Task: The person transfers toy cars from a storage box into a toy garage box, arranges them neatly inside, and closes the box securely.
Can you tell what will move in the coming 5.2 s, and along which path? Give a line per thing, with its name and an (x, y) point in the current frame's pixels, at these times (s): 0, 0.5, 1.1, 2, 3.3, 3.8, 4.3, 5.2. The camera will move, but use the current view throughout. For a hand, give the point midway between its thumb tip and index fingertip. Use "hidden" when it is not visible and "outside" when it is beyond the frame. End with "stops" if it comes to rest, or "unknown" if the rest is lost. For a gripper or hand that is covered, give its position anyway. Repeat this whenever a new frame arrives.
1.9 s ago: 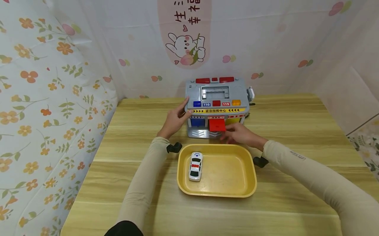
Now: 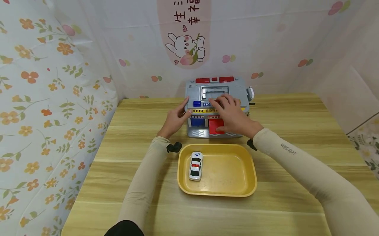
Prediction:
right hand: (214, 116) (213, 111) (212, 108) (224, 108) (243, 103) stops

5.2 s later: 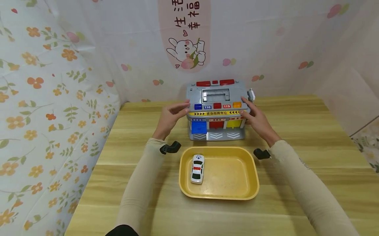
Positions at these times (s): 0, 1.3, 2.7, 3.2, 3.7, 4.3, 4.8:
white toy police car: (197, 168) (198, 169) (198, 155) (190, 150) (184, 140) (190, 138) (199, 138)
left hand: (191, 107) (202, 169) (207, 161) (196, 154) (188, 143) (193, 137) (200, 132)

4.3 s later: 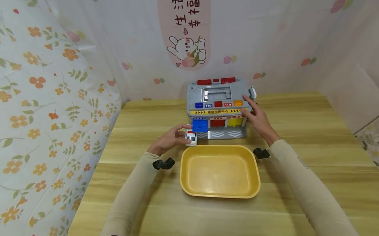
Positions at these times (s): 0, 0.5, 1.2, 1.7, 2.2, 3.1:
white toy police car: (191, 137) (200, 136) (202, 135) hidden hidden hidden
left hand: (194, 135) (201, 130) (203, 131) (201, 129) (198, 131) (200, 116)

